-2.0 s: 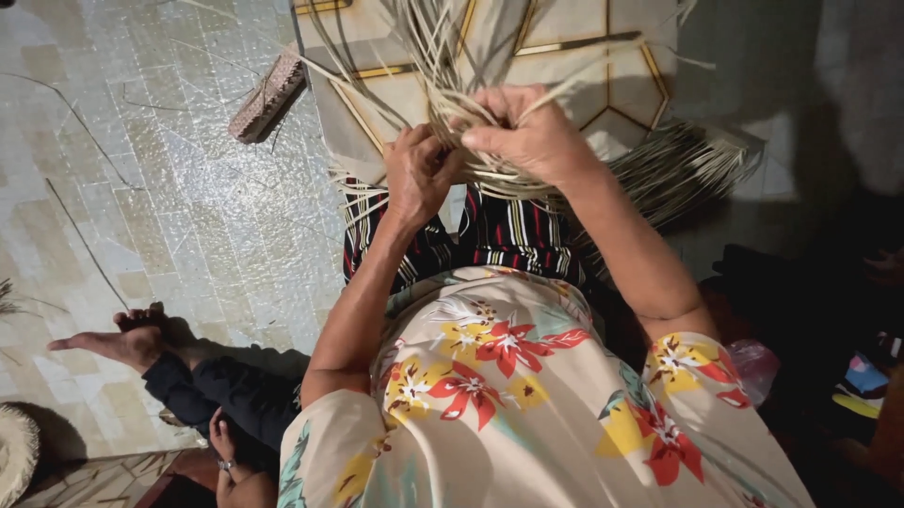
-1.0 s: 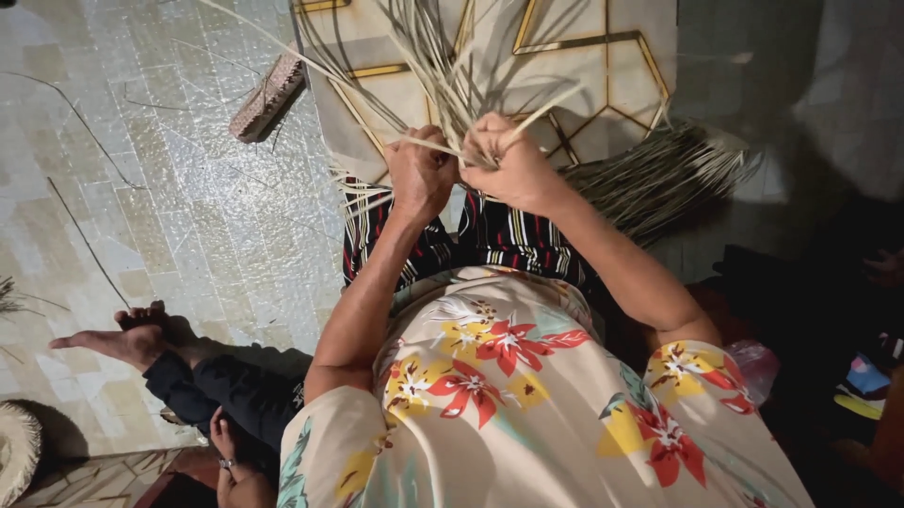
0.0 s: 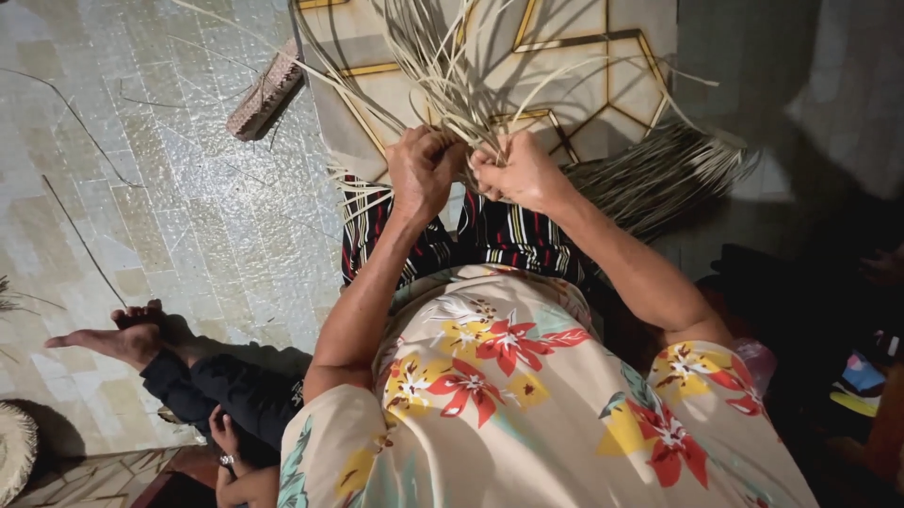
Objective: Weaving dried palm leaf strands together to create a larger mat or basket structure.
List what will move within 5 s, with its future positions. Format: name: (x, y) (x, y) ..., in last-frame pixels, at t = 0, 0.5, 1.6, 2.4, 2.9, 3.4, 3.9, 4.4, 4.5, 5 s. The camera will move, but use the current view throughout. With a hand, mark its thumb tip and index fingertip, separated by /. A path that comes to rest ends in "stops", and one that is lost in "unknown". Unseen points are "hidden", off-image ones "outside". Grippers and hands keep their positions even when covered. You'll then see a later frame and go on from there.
left hand: (464, 144)/(447, 160) (465, 152)/(456, 162) (461, 151)/(454, 163) (450, 155)/(437, 167) (465, 153)/(453, 162) (468, 145)/(454, 162) (453, 132)/(458, 149) (461, 142)/(460, 149) (466, 139)/(459, 153) (457, 151)/(454, 143)
right hand: (473, 167)/(484, 171) (459, 134)/(472, 143) (465, 145)/(467, 139) (491, 175)/(498, 165) (483, 166)/(484, 166) (471, 148)/(475, 151) (480, 144)/(492, 147) (599, 123)/(616, 95) (655, 101)/(738, 55) (483, 188)/(474, 160)

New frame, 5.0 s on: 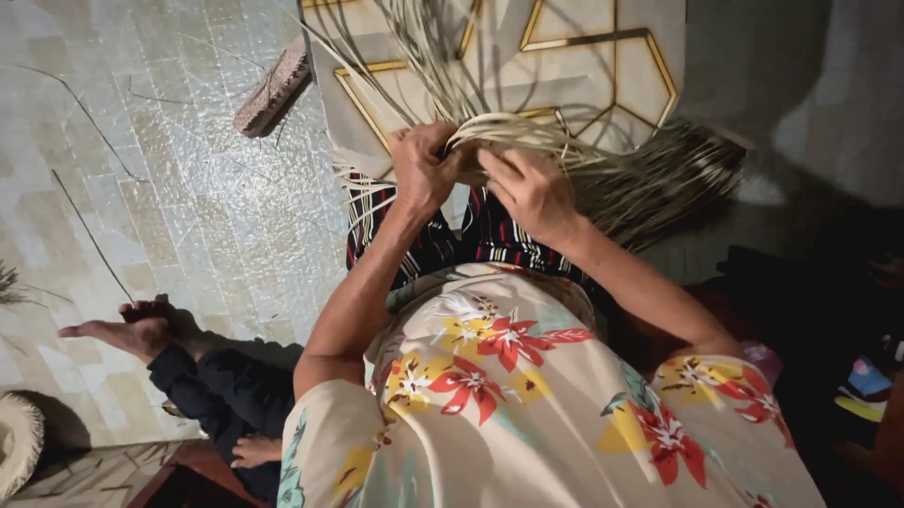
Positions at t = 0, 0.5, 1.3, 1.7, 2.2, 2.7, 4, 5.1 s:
partly woven palm leaf piece: (463, 138) (463, 159) (455, 152) (450, 152) (458, 154) (451, 150) (452, 152) (458, 153)
left hand: (462, 150)/(459, 142) (337, 8)/(317, 4) (431, 161)/(428, 157) (429, 154)/(430, 154) (430, 151)/(431, 155) (421, 141)/(427, 153) (433, 148)/(425, 158) (444, 150)/(433, 162)
right hand: (487, 188)/(479, 160) (492, 177)/(476, 168) (483, 173)/(470, 160) (478, 175)/(467, 162) (487, 153)/(484, 141) (472, 156)/(474, 152) (456, 207)/(452, 205) (426, 214)/(418, 201)

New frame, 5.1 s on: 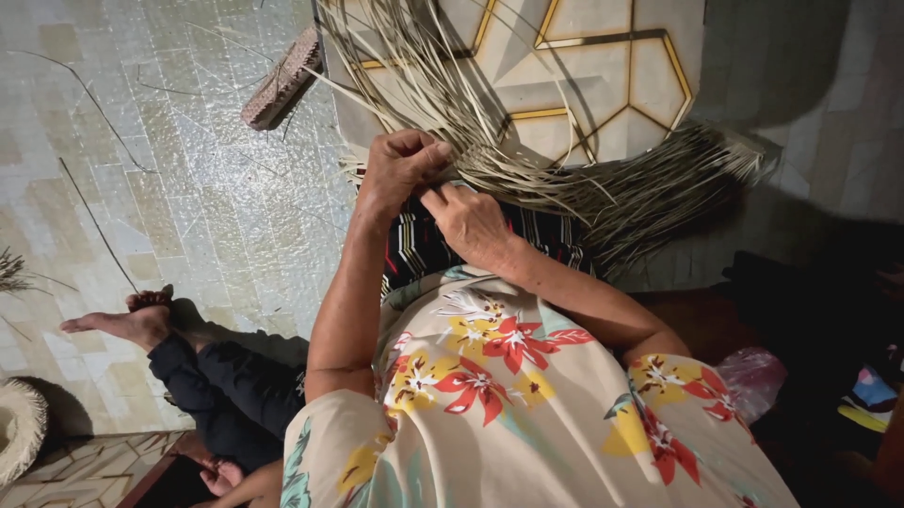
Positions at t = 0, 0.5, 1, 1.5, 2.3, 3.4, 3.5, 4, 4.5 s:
left hand: (457, 148)/(445, 160) (449, 149)/(439, 163) (462, 173)/(451, 166) stops
right hand: (436, 212)/(428, 199) (482, 182)/(475, 176) (481, 183)/(475, 181) (489, 200)/(470, 186) (486, 202)/(473, 171) (456, 212)/(454, 179) (457, 212)/(455, 178) (463, 213)/(468, 177) (507, 194)/(494, 182)

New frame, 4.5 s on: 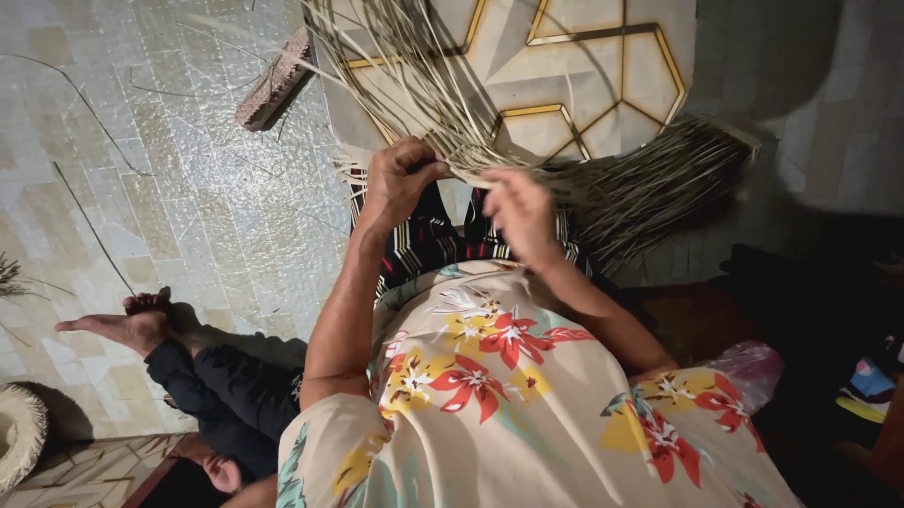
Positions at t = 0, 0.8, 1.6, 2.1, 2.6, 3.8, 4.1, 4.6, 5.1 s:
partly woven palm leaf piece: (463, 152) (464, 147) (445, 145) (439, 145) (456, 152) stops
left hand: (452, 169)/(439, 168) (445, 161)/(437, 159) (441, 159)/(436, 157) (446, 166)/(437, 164) (444, 162)/(436, 161) (431, 152)/(430, 151) (443, 148)/(424, 165) stops
right hand: (500, 191)/(486, 179) (499, 176)/(497, 144) (454, 174)/(452, 162) (453, 158)/(455, 157) (619, 124)/(617, 116) (478, 173)/(491, 166) (478, 173)/(490, 166) (473, 173)/(487, 168) (465, 186)/(485, 163)

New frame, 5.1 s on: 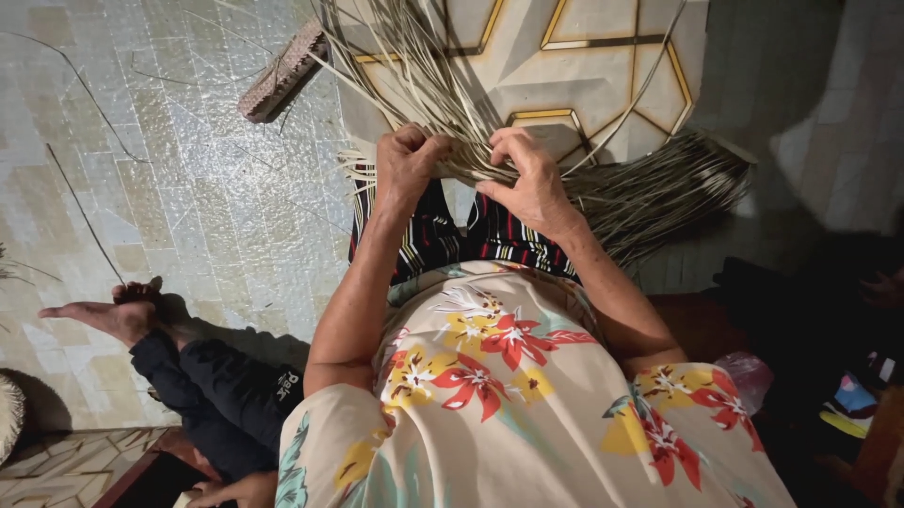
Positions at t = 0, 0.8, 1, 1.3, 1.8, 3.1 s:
partly woven palm leaf piece: (469, 152) (473, 160) (476, 161) (481, 156) (487, 151) (487, 151)
single dried palm leaf strand: hidden hidden hidden (367, 176) (452, 214) (474, 228)
left hand: (450, 140)/(431, 161) (339, 183)/(342, 205) (389, 193)/(382, 184) (397, 185)/(396, 184) (447, 221)/(449, 215) (464, 229)/(492, 216)
right hand: (476, 184)/(497, 162) (506, 161)/(511, 150) (504, 165)/(504, 161) (512, 165)/(511, 161) (459, 223)/(450, 214) (470, 274)/(464, 274)

